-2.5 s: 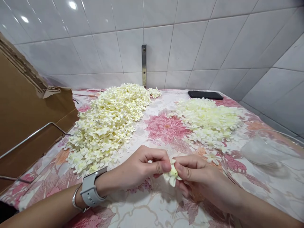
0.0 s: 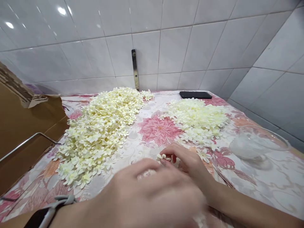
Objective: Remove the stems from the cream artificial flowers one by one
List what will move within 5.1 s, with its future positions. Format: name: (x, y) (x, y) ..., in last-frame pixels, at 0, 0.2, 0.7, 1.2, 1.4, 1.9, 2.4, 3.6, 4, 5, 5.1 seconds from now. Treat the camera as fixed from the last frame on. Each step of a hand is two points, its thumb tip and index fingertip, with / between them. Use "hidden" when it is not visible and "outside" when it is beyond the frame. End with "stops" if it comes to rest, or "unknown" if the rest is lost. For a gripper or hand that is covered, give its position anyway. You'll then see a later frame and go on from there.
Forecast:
cream artificial flower (stacked petals): (164, 158) (167, 155) (162, 160) (161, 161) (162, 162) (156, 155) (160, 159) (159, 160) stops
cream artificial flower: hidden hidden hidden hidden hidden hidden hidden hidden (165, 156) (176, 147) (171, 148)
left hand: (177, 202)/(184, 191) (163, 155)/(162, 166) (164, 161)/(162, 165) (165, 166)/(161, 164) (163, 161)/(160, 161) (158, 155)/(155, 158) (161, 162)/(160, 163) (159, 161)/(158, 163) (158, 159)/(158, 160) stops
right hand: (167, 159)/(164, 162) (169, 156)/(166, 160) (162, 163)/(170, 173) (161, 160)/(179, 174) (164, 156)/(178, 171) (176, 141)/(184, 146) (165, 161)/(170, 176) (163, 159)/(169, 173) (163, 155)/(166, 158) (169, 138)/(169, 152) (171, 135)/(169, 150)

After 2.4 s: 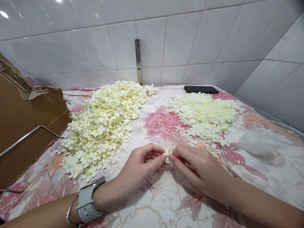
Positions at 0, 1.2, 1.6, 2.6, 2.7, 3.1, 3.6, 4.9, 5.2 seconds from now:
cream artificial flower (stacked petals): (168, 154) (167, 155) (165, 153) (164, 153) (165, 153) (166, 155) (166, 153) (147, 161) (147, 158)
cream artificial flower: hidden hidden (173, 150) (186, 141) (179, 142) (180, 143) (180, 142) (169, 165) (169, 161)
left hand: (170, 156)/(168, 157) (167, 155)/(166, 157) (166, 153)/(165, 154) (166, 152)/(164, 154) (167, 152)/(165, 155) (166, 152)/(164, 154) (167, 152)/(166, 156) (169, 161)/(168, 168) (171, 157)/(164, 168)
right hand: (174, 156)/(179, 171) (172, 154)/(178, 168) (172, 149)/(174, 152) (178, 132)/(178, 147) (180, 129)/(178, 144) (175, 142)/(176, 150) (176, 143)/(171, 141) (172, 168)/(183, 185) (171, 165)/(180, 182)

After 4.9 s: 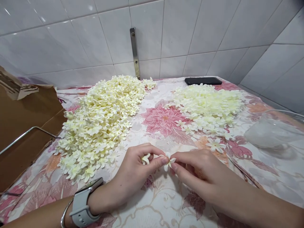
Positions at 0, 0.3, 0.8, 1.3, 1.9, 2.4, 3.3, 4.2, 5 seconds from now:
cream artificial flower (stacked petals): (146, 159) (145, 156) (148, 159) (154, 167) (148, 155) (153, 158) (169, 154) (166, 152) (166, 153)
left hand: (169, 158)/(168, 166) (171, 155)/(164, 166) (173, 157)/(163, 171) (180, 173)/(168, 175) (167, 147)/(157, 164) (151, 138)/(167, 148) (170, 161)/(163, 134) (164, 152)/(161, 144) (167, 155)/(160, 147)
right hand: (172, 166)/(185, 183) (171, 163)/(182, 181) (171, 169)/(189, 178) (172, 165)/(182, 182) (191, 125)/(194, 136) (182, 135)/(187, 130) (174, 155)/(176, 162) (170, 152)/(176, 164) (173, 149)/(188, 165)

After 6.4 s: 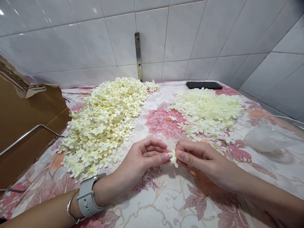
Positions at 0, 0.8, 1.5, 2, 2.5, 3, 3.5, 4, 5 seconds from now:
cream artificial flower (stacked petals): (173, 158) (169, 155) (169, 152) (171, 152) (170, 154) (171, 160) (172, 161) (171, 158) (171, 153)
left hand: (174, 156)/(166, 150) (176, 163)/(167, 151) (172, 155)/(167, 150) (170, 152)/(166, 153) (174, 155)/(171, 163) (171, 159)/(163, 177) (172, 160)/(170, 178) (172, 157)/(170, 176) (172, 155)/(167, 172)
right hand: (173, 151)/(186, 167) (172, 157)/(169, 167) (171, 156)/(172, 157) (173, 154)/(172, 162) (172, 156)/(169, 163) (171, 162)/(173, 168) (173, 158)/(176, 167) (172, 167)/(174, 169) (177, 150)/(184, 157)

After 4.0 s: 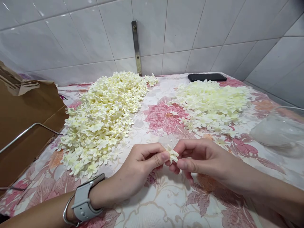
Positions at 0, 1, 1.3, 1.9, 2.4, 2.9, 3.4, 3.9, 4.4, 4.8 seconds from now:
cream artificial flower (stacked petals): (172, 155) (171, 149) (167, 145) hidden hidden hidden hidden hidden hidden (182, 150)
cream artificial flower: hidden (177, 146) (180, 133) (174, 160) (166, 152) (169, 161) (174, 170) (193, 131) (184, 124) (184, 124)
left hand: (173, 154)/(171, 173) (173, 152)/(168, 169) (170, 147)/(169, 163) (179, 167)/(178, 176) (171, 153)/(168, 171) (171, 153)/(159, 189) (186, 182)/(165, 190) (170, 148)/(167, 173) (176, 153)/(180, 164) (181, 160)/(177, 161)
right hand: (173, 165)/(175, 167) (179, 146)/(186, 154) (184, 136)/(190, 144) (178, 152)/(183, 165) (184, 143)/(184, 154) (170, 161)/(176, 173) (176, 174)/(198, 188) (183, 135)/(203, 147) (198, 118)/(190, 120) (181, 152)/(174, 144)

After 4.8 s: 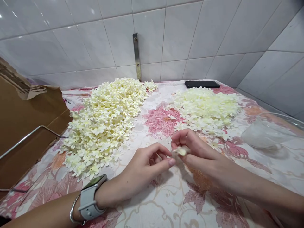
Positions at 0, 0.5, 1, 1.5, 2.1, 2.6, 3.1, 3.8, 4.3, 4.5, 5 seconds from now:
cream artificial flower (stacked petals): (180, 151) (161, 153) (169, 151) (170, 154) (172, 154) (178, 159) (176, 160) (175, 152) (161, 141) (169, 149) (173, 155)
left hand: (178, 160)/(175, 161) (168, 159)/(162, 177) (169, 148)/(171, 154) (179, 166)/(173, 156) (174, 158)/(172, 155) (173, 156)/(175, 162) (176, 159)/(173, 159) (177, 159)/(172, 159) (164, 142)/(160, 144) (170, 150)/(166, 152) (173, 158)/(171, 159)
right hand: (179, 153)/(172, 145) (171, 154)/(162, 147) (179, 156)/(172, 150) (173, 155)/(193, 174) (173, 157)/(189, 173) (173, 160)/(181, 175) (169, 164)/(191, 181) (174, 154)/(202, 168) (178, 135)/(191, 150) (179, 135)/(184, 143) (172, 156)/(184, 170)

